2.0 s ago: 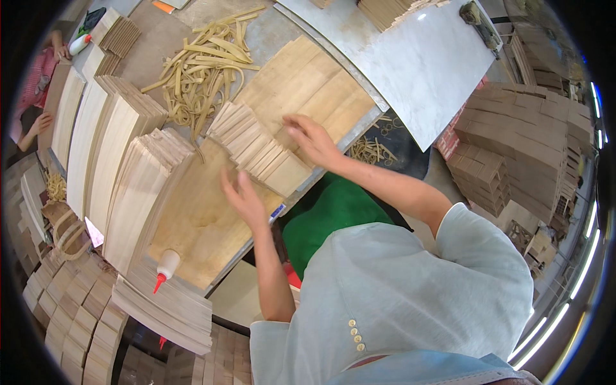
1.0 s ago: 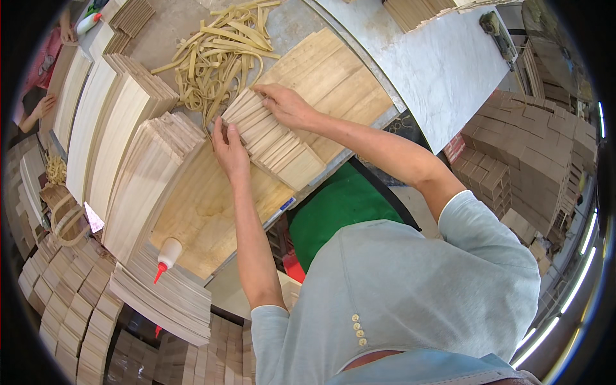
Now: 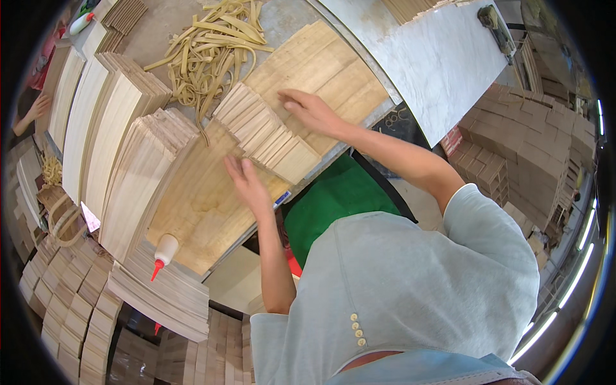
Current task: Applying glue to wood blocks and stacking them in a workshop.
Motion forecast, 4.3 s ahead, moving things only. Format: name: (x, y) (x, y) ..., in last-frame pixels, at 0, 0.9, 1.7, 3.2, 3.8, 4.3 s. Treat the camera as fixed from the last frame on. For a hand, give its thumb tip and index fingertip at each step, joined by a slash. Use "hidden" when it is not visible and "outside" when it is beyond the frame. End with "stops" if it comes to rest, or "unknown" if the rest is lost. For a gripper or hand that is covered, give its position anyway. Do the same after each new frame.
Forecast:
large stack of square wood blocks: hidden outside outside (438, 4) (386, 77) (362, 98)
left hand: (246, 160)/(226, 157) (258, 167)/(232, 160) outside (447, 29)/outside (360, 108)/(393, 116) (337, 133)/(385, 135)
right hand: (287, 105)/(281, 92) (332, 109)/(334, 91) outside (459, 33)/(440, 15) (429, 61)/(379, 65) (386, 91)/(349, 86)

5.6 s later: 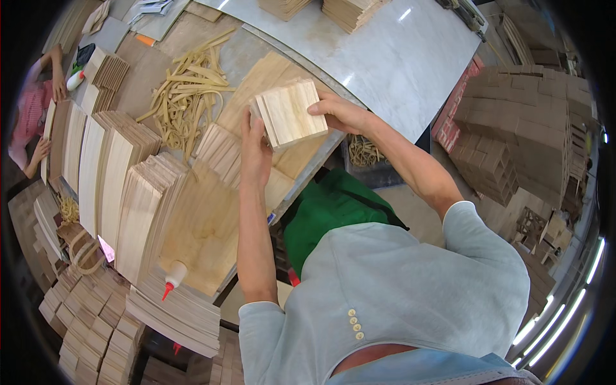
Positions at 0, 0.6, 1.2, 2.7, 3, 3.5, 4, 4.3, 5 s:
large stack of square wood blocks: (287, 116) (266, 131) (271, 166) (276, 112) (262, 102) (260, 98) (264, 101) (265, 102) (268, 106)
small stack of square wood blocks: hidden (298, 86) (253, 97) (239, 89) stops
left hand: (259, 118)/(249, 106) (241, 140)/(231, 128) (248, 190)/(247, 169) (280, 128)/(254, 125) (268, 112)/(248, 118) (264, 106)/(245, 114) (268, 111)/(250, 118) (270, 112)/(250, 118) (274, 118)/(255, 121)
right hand: (308, 109)/(292, 92) (323, 80)/(314, 65) (269, 102)/(270, 99) (277, 107)/(277, 91) (257, 97)/(264, 82) (255, 91)/(261, 81) (259, 96)/(266, 83) (262, 96)/(267, 84) (263, 103)/(270, 88)

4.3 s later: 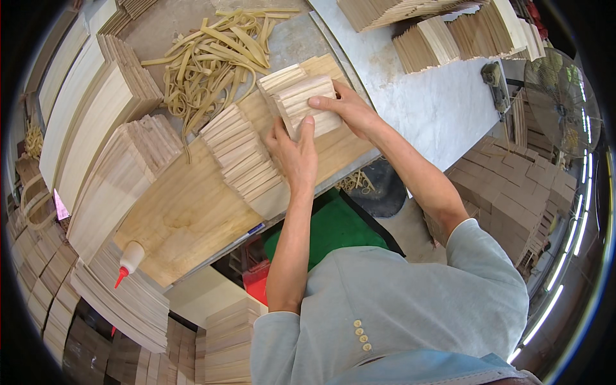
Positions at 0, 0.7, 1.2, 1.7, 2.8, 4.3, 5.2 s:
large stack of square wood blocks: (305, 106) (306, 112) (311, 117) (306, 113) (303, 111) (306, 115) (307, 118)
left hand: (309, 120)/(277, 115) (310, 128)/(282, 121) (317, 138)/(289, 128) (316, 139)/(287, 129) (320, 158)/(292, 146) (324, 171)/(297, 155) (332, 181)/(300, 162)
right hand: (311, 100)/(311, 87) (311, 109)/(313, 92) (320, 120)/(322, 99) (318, 121)/(323, 100) (324, 143)/(337, 117) (329, 155)/(342, 126) (333, 160)/(346, 134)

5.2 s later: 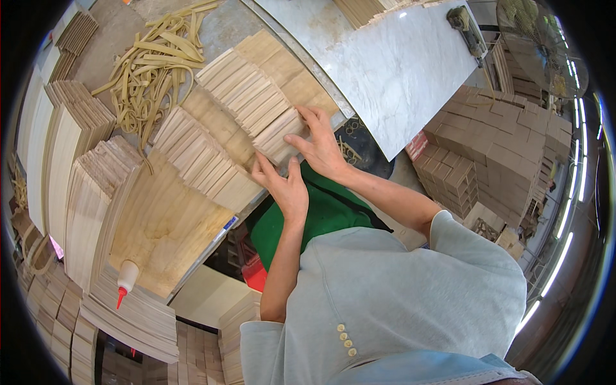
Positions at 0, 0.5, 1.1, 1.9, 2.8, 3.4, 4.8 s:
thin bundle of square wood blocks: (280, 137) (288, 143) (363, 36) (295, 140) (288, 142) (286, 136) (286, 136)
left hand: (294, 159)/(257, 147) (283, 169)/(262, 153) (315, 129)/(298, 105) (290, 170)/(266, 153) (288, 167)/(262, 151) (250, 218)/(228, 208) (246, 208)/(224, 201)
right hand: (290, 138)/(298, 107) (298, 144)/(303, 113) (390, 43)/(383, 33) (313, 142)/(312, 124) (302, 141)/(308, 122) (269, 191)/(267, 180) (258, 178)/(254, 164)

